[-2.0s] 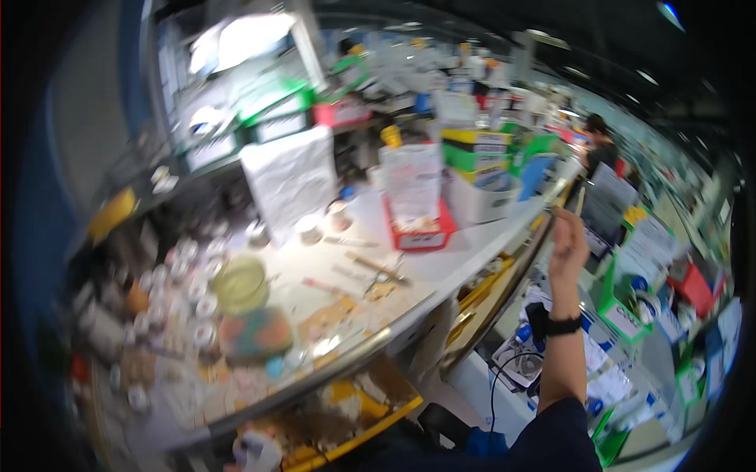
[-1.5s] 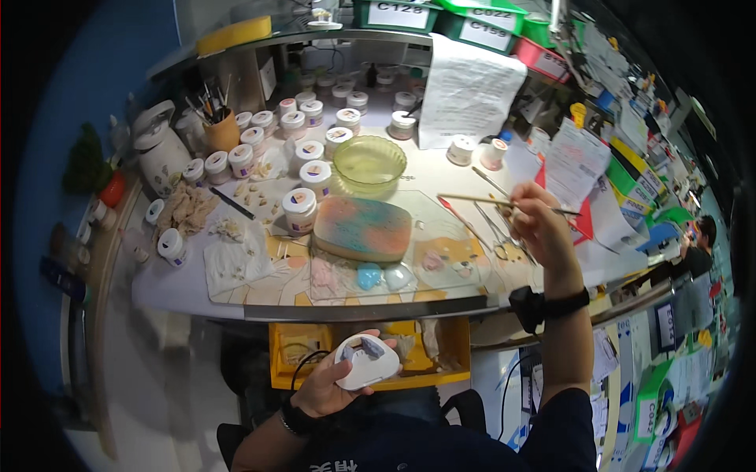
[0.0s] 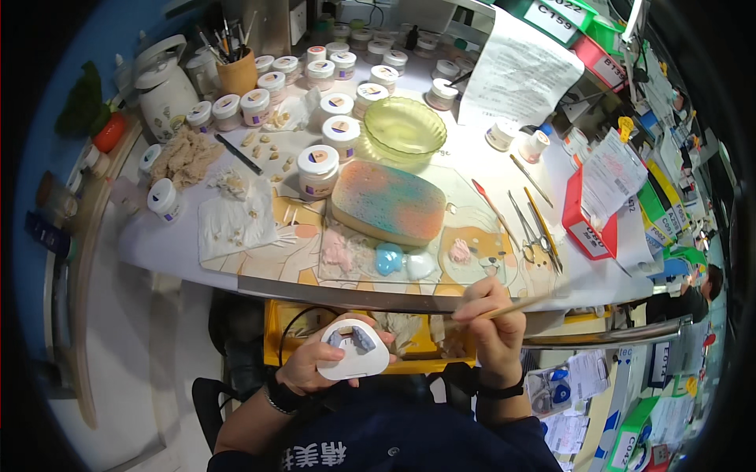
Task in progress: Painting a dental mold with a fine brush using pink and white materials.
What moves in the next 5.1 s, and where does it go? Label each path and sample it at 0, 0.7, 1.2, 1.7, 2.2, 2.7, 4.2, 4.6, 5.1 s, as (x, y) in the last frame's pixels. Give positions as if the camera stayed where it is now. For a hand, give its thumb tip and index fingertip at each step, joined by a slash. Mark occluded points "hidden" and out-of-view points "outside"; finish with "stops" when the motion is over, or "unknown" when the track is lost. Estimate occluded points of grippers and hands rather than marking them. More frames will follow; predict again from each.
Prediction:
fine wooden-handled paintbrush: (502, 310) (546, 181) (481, 202) (450, 342) (463, 325) (457, 329) (404, 386) (402, 380) (402, 380)
left hand: (336, 353)/(372, 319) (331, 353)/(366, 327) (330, 346)/(367, 321) (315, 337)/(362, 309) (320, 333)/(366, 313) (312, 333)/(362, 315) (327, 332)/(368, 314) stops
right hand: (462, 321)/(460, 306) (576, 170)/(540, 171) (476, 204)/(468, 203) (422, 324)/(421, 315) (440, 304)/(434, 299) (430, 308)/(427, 302) (383, 374)/(373, 366) (378, 369)/(371, 362) (381, 365)/(370, 360)

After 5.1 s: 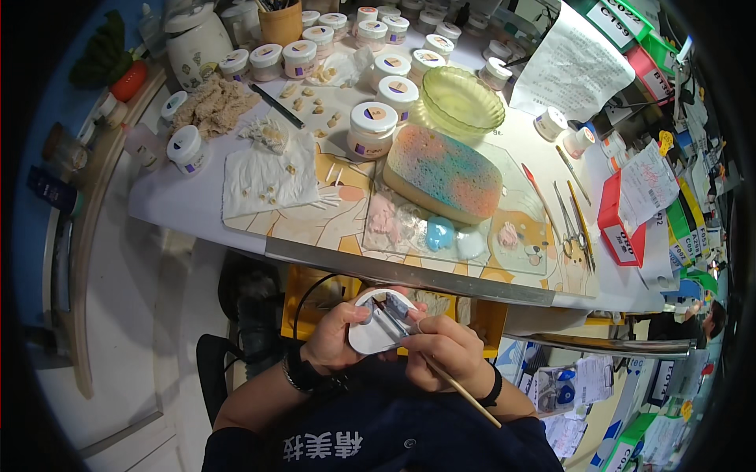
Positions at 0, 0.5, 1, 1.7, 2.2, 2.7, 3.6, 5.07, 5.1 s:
fine wooden-handled paintbrush: (437, 366) (437, 369) (436, 368) (437, 367) (437, 369) (498, 318) (482, 332) (437, 368) (437, 368)
right hand: (415, 348)/(407, 343) (410, 358)/(407, 348) (416, 351)/(405, 345) (408, 352)/(407, 344) (414, 353)/(405, 349) (472, 293)/(471, 282) (460, 311)/(460, 296) (409, 350)/(406, 339) (409, 350)/(405, 339)

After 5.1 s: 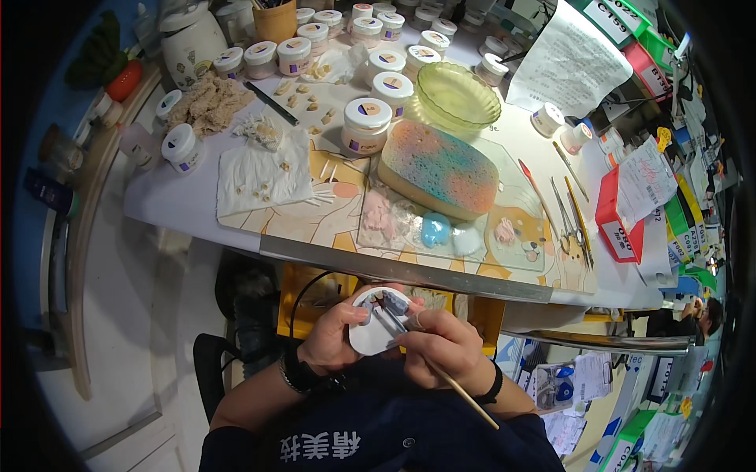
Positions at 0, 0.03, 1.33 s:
fine wooden-handled paintbrush: (433, 366) (434, 366) (495, 310)
right hand: (406, 348)/(402, 337) (406, 347)/(402, 337) (472, 283)/(468, 274)

